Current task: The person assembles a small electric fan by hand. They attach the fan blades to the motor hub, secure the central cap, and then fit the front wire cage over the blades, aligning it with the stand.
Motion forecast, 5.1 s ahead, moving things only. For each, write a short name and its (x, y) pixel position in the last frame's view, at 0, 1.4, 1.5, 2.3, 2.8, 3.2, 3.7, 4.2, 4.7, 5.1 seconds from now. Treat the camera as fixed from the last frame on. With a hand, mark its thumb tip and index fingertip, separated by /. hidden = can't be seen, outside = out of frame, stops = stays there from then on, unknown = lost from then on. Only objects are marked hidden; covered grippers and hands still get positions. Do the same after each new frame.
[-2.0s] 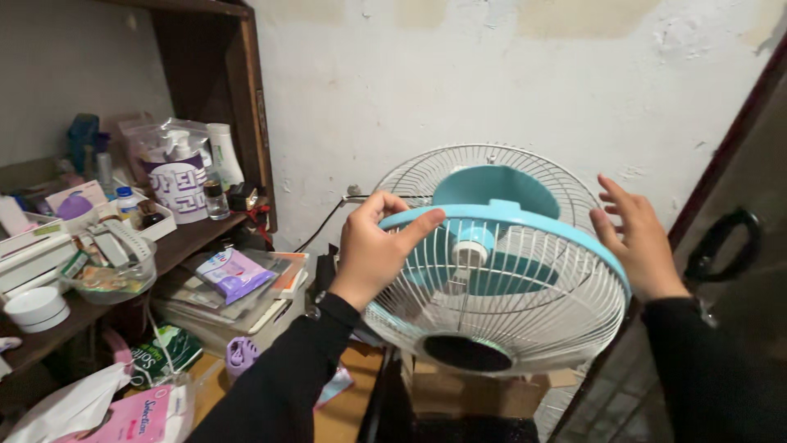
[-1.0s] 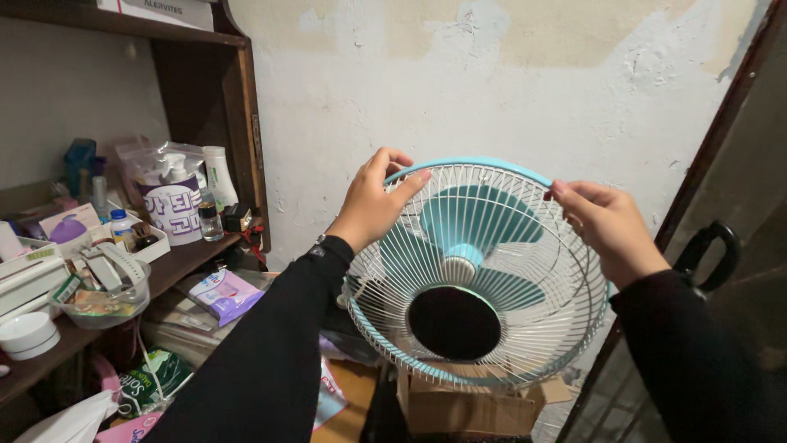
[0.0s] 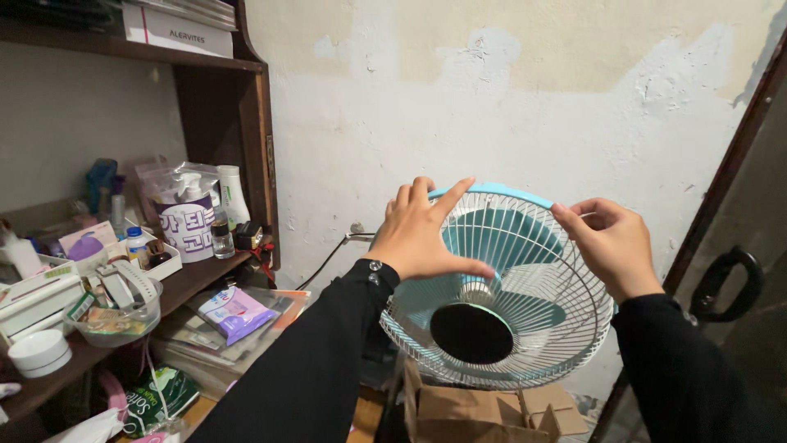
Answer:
front wire fan cage with blue rim: (489, 290) (489, 281) (491, 285) (474, 294) (478, 306) (485, 307) (473, 344) (464, 430) outside outside
left hand: (486, 280)/(466, 181) (511, 241)/(464, 196) (507, 248)/(462, 200) (496, 272)/(452, 216) (479, 269)/(430, 227) (471, 268)/(425, 227) (332, 278)/(328, 270) (361, 349)/(384, 352) (369, 358)/(392, 352) (359, 347)/(378, 348)
right hand: (556, 210)/(566, 219) (545, 320)/(603, 237) (545, 323)/(606, 239) (539, 338)/(587, 258) (550, 339)/(580, 248) (542, 337)/(574, 242) (544, 406)/(575, 315) outside (535, 412)/(525, 388) (544, 407)/(532, 398)

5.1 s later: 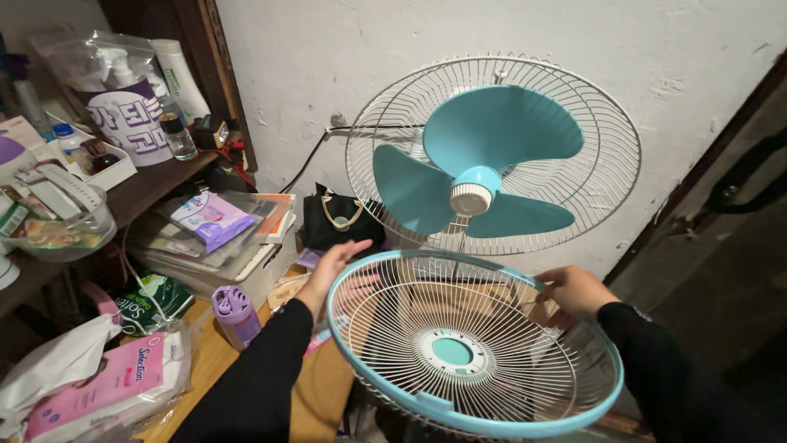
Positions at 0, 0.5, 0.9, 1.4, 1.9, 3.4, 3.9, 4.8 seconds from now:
front wire fan cage with blue rim: (467, 346) (465, 328) (468, 324) (464, 320) (464, 319) (479, 258) (486, 197) (491, 180)
left hand: (349, 242)/(371, 242) (323, 252)/(346, 228) (347, 298)/(329, 302) (345, 267)/(323, 280) (333, 268)/(319, 283) (328, 188)/(324, 218) (403, 155)/(375, 117) (462, 200)/(418, 60)
right hand: (546, 290)/(534, 281) (548, 282)/(536, 275) (550, 279)/(538, 272) (575, 246)/(551, 257) (641, 348)/(611, 347) (666, 228)/(638, 254) (677, 131)/(641, 164) (653, 122)/(639, 123)

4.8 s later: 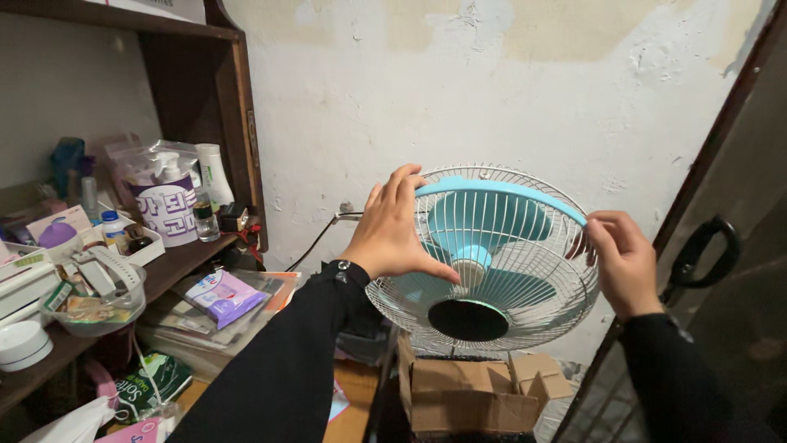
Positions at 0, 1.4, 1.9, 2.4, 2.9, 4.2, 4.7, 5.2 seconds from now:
front wire fan cage with blue rim: (477, 266) (479, 265) (476, 273) (477, 277) (486, 287) (498, 273) (498, 270) (493, 274)
left hand: (454, 281)/(418, 179) (458, 275)/(426, 181) (466, 291)/(436, 192) (467, 292)/(436, 195) (468, 287)/(439, 192) (479, 266)/(443, 172) (446, 184)/(445, 168) (448, 190)/(437, 177)
right hand: (595, 224)/(587, 224) (518, 188)/(517, 176) (525, 311)/(551, 197) (537, 311)/(534, 200) (541, 302)/(533, 190) (554, 274)/(544, 173) (560, 272)/(547, 172) (564, 249)/(561, 167)

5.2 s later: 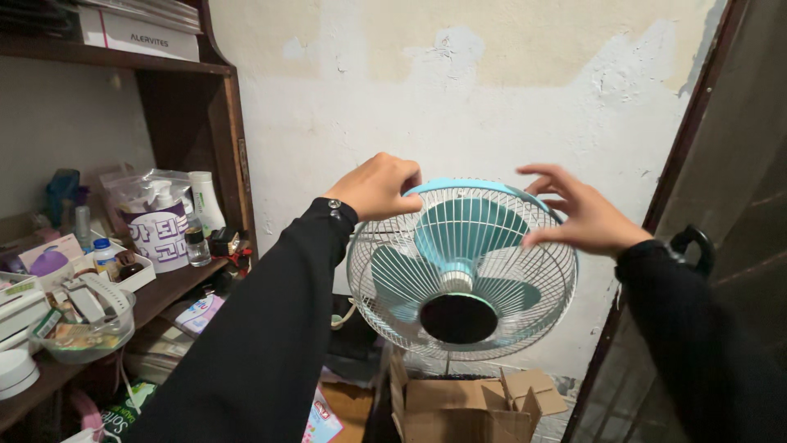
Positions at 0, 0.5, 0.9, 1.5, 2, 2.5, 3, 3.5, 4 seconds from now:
left hand: (417, 201)/(408, 190) (420, 199)/(408, 186) (420, 199)/(411, 188) (413, 205)/(411, 187) (408, 209)/(395, 190) (406, 216)/(396, 200) (384, 248)/(362, 200) (386, 297)/(342, 242) (402, 293)/(349, 237)
right hand: (521, 248)/(515, 177) (533, 202)/(538, 172) (569, 242)/(563, 216) (560, 256)/(549, 213) (504, 388)/(516, 363) (489, 364)/(499, 335) (489, 359)/(516, 327) (487, 355)/(513, 323) (511, 336)/(537, 299)

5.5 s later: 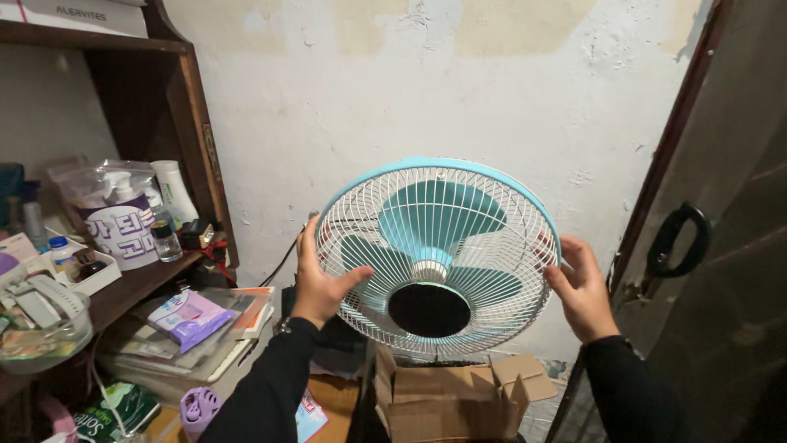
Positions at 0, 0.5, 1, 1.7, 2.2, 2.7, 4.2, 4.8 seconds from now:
front wire fan cage with blue rim: (435, 261) (437, 264) (436, 259) (441, 267) (444, 262) (469, 261) (457, 268) (438, 271)
fan head with blue blades and rear cage: (433, 258) (438, 261) (440, 261) (440, 274) (453, 271) (498, 258) (456, 261) (406, 261)
left hand: (373, 271)/(317, 216) (374, 268)/(319, 216) (377, 264)/(321, 214) (375, 280)/(313, 220) (455, 249)/(425, 185) (477, 255)/(485, 158) (441, 250)/(430, 177) (367, 222)/(374, 193)
right hand: (547, 268)/(555, 238) (549, 269)/(555, 235) (518, 274)/(543, 220) (535, 313)/(569, 234) (510, 331)/(535, 268) (520, 292)/(536, 180) (470, 266)/(461, 178) (426, 211)/(426, 163)

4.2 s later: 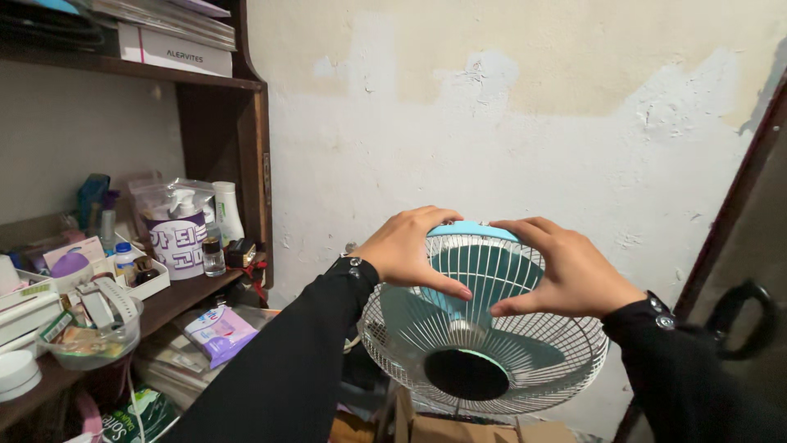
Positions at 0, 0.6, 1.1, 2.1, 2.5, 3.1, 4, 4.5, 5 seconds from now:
front wire fan cage with blue rim: (480, 320) (459, 321) (445, 324) (457, 324) (442, 321) (455, 304) (513, 335) (512, 333) (489, 349)
fan head with blue blades and rear cage: (475, 317) (455, 316) (444, 317) (453, 321) (447, 321) (485, 301) (545, 322) (547, 322) (551, 318)
left hand: (463, 300)/(458, 222) (391, 262)/(401, 233) (386, 255)/(398, 241) (348, 258)/(351, 244) (499, 328)/(498, 276) (481, 292)/(435, 221) (522, 244)/(491, 221) (533, 236)/(489, 231) (487, 219)/(449, 220)
right hand: (493, 320)/(490, 226) (450, 257)/(455, 208) (401, 247)/(414, 242) (465, 269)/(464, 229) (493, 367)/(528, 288) (481, 378)/(492, 323) (526, 283)/(519, 215) (523, 289)/(527, 210) (597, 293)/(550, 222)

